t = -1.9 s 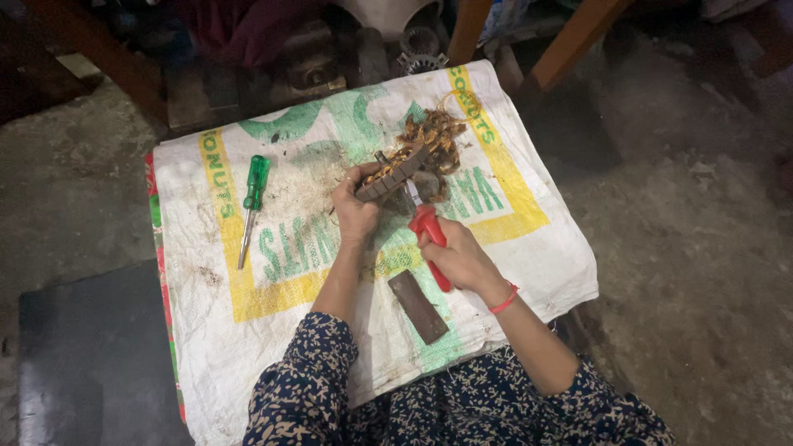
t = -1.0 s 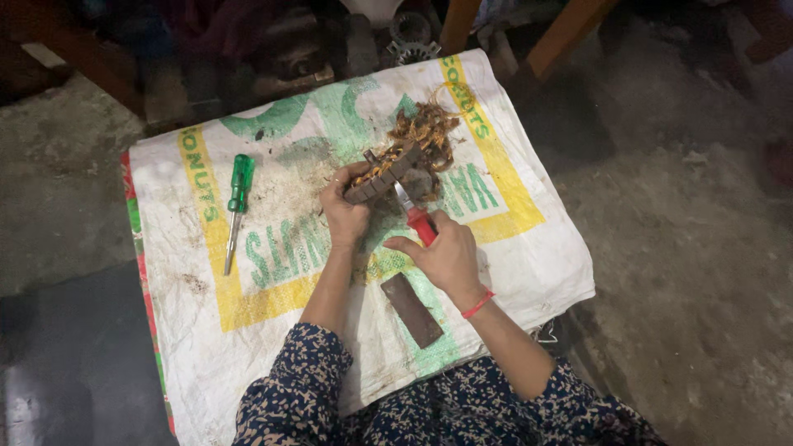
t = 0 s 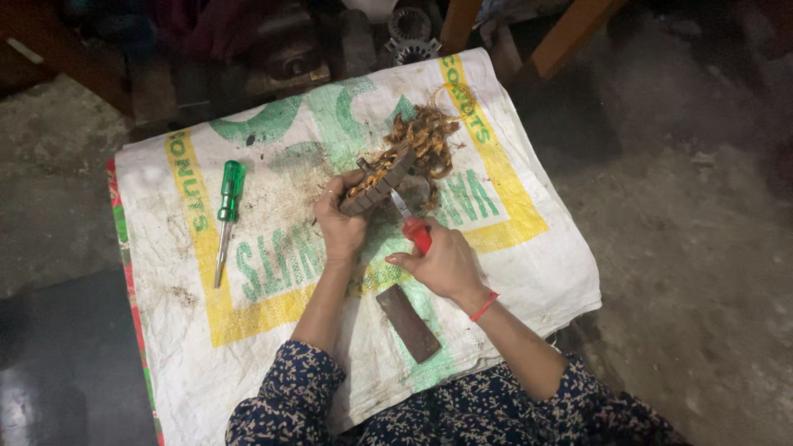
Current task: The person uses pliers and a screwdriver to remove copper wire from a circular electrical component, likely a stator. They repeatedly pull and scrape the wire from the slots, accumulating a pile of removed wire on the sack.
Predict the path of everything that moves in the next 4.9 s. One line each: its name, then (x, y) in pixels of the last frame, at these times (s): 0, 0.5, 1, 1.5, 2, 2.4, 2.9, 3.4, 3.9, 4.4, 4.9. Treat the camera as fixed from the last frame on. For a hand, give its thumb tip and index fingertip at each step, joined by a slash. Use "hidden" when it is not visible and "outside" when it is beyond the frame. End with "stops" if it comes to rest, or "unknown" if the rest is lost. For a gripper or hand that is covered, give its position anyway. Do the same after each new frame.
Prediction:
red-handled cutting pliers: (418, 233) (419, 240) (455, 225) (423, 231) (416, 224) (421, 225) (415, 217) (416, 218) (420, 214) (448, 213) (426, 228)
round stator with copper windings: (378, 182) (379, 189) (379, 172) (378, 168) stops
left hand: (376, 191)/(361, 179) (376, 197)/(363, 185) (376, 187)/(365, 167) (379, 179)/(363, 161) (383, 174)/(366, 156) (383, 175)/(367, 156) (385, 174)/(369, 157) (384, 175)/(367, 157) (375, 173)/(364, 158) stops
right hand: (386, 260)/(411, 230) (390, 262)/(417, 243) (441, 242)/(444, 241) (424, 264)/(417, 242) (421, 259)/(410, 242) (432, 261)/(416, 245) (425, 253)/(409, 237) (415, 249)/(405, 214) (434, 248)/(408, 227) (458, 248)/(448, 241) (434, 258)/(437, 256)

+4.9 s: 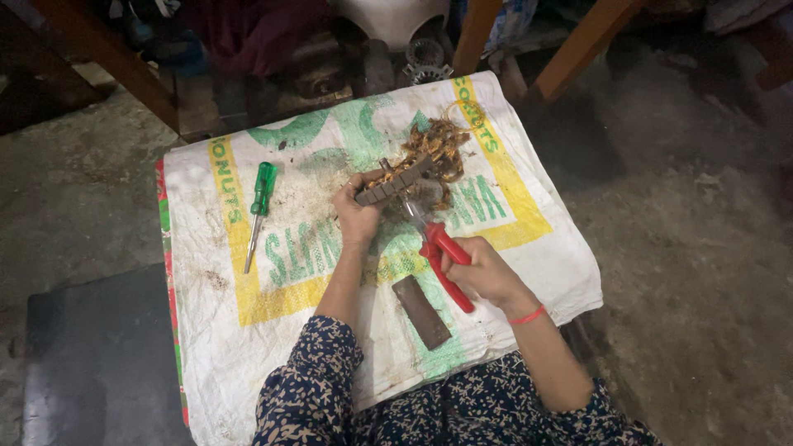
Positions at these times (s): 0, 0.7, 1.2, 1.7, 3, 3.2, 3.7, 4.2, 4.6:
red-handled cutting pliers: (436, 243) (441, 220) (441, 221) (445, 222) (443, 237) (437, 229) (436, 229) (443, 223) (463, 196)
right hand: (444, 273)/(447, 271) (453, 256)/(442, 225) (453, 249)/(447, 226) (451, 251)/(444, 236) (450, 271)/(439, 262) (443, 262)/(433, 253) (445, 256)/(435, 250) (449, 249)/(441, 237) (476, 213)/(467, 210)

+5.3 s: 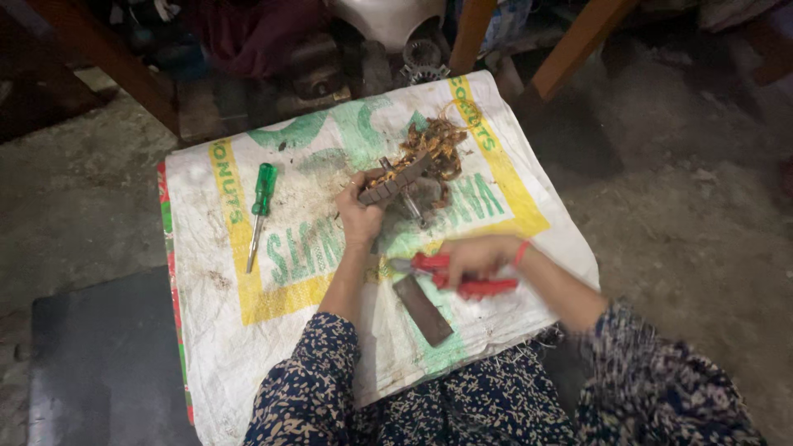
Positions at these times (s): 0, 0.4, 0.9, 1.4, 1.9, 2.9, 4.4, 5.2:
red-handled cutting pliers: (444, 271) (458, 228) (447, 226) (442, 223) (442, 219) (463, 225) (440, 212) (435, 243)
right hand: (453, 277)/(439, 277) (462, 256)/(457, 249) (458, 257)/(462, 245) (447, 254)/(458, 248) (454, 247)/(455, 225) (486, 247)/(480, 232) (463, 228)/(466, 217) (439, 274)/(424, 261)

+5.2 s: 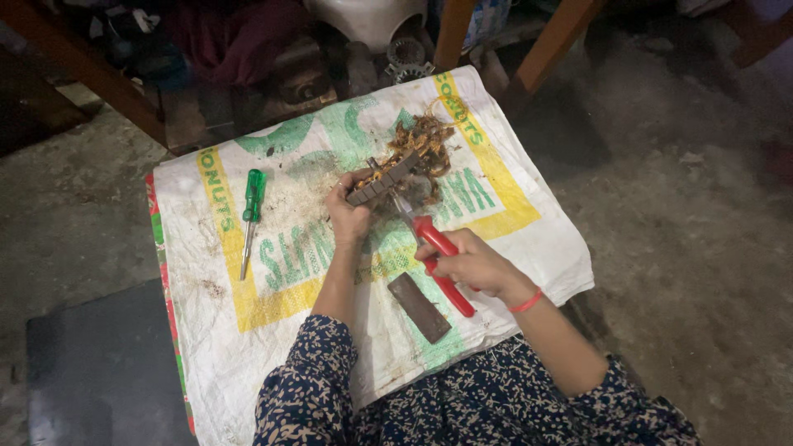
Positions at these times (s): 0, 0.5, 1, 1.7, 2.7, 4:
red-handled cutting pliers: (430, 240) (423, 227) (432, 232) (452, 195) stops
left hand: (383, 192)/(372, 174) (384, 194)/(373, 172) (385, 192)/(374, 172) (374, 203)/(369, 182) (292, 179)/(281, 171) (424, 221)/(333, 184)
right hand: (436, 270)/(420, 259) (428, 255)/(413, 241) (442, 262)/(443, 252) (458, 217)/(461, 197) stops

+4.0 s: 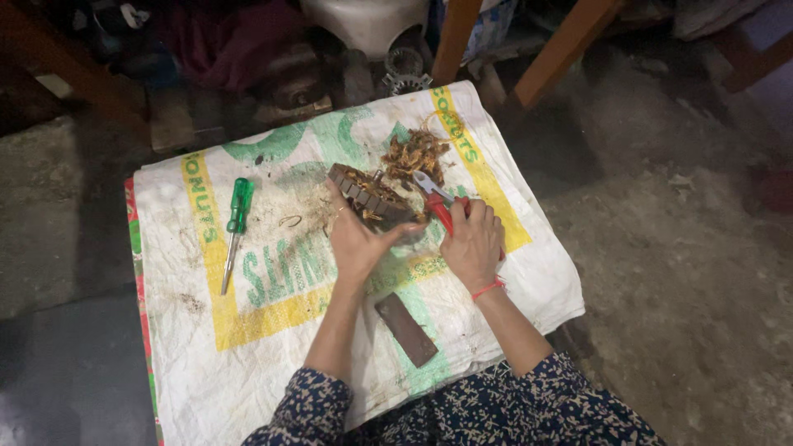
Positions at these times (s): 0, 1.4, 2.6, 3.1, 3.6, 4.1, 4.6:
red-handled cutting pliers: (444, 206) (461, 207) (458, 202) (458, 201) (486, 195) (482, 192) (462, 208)
left hand: (416, 231)/(324, 188) (365, 219)/(366, 164) (371, 213)/(365, 185) stops
right hand: (451, 231)/(456, 208) (440, 203)/(469, 190) (446, 187)/(450, 164) (454, 184)/(449, 178) (502, 186)/(496, 170) (498, 172)/(487, 169) (451, 193)/(458, 185)

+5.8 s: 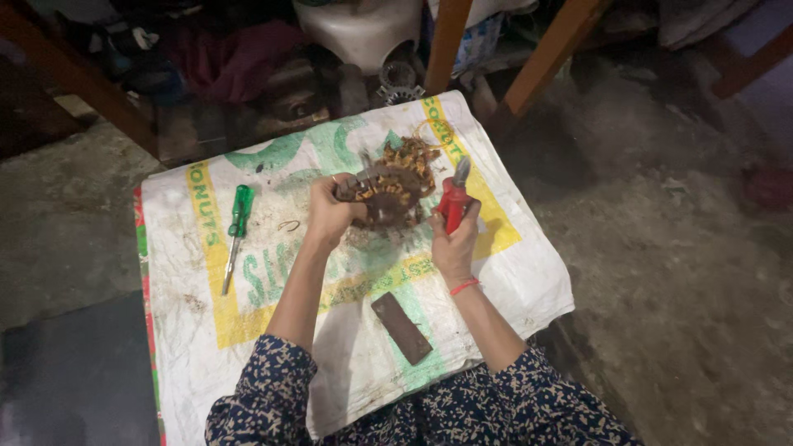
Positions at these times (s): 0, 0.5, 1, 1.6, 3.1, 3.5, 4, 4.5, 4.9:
red-handled cutting pliers: (455, 202) (450, 199) (457, 201) (460, 194) (450, 185) (449, 184) (448, 186) (442, 190) (439, 183)
round stator with copper windings: (383, 197) (380, 215) (374, 218) (387, 212) stops
left hand: (364, 211)/(365, 190) (359, 224)/(360, 190) (347, 200)/(358, 191) (362, 183)/(370, 193) stops
right hand: (435, 213)/(453, 199) (435, 214)/(453, 199) (436, 220)/(451, 210) (476, 215)/(470, 198) (477, 198)/(477, 176) (479, 202)/(481, 177) (478, 206)/(482, 182) (468, 214)/(471, 188) (468, 198)/(471, 175)

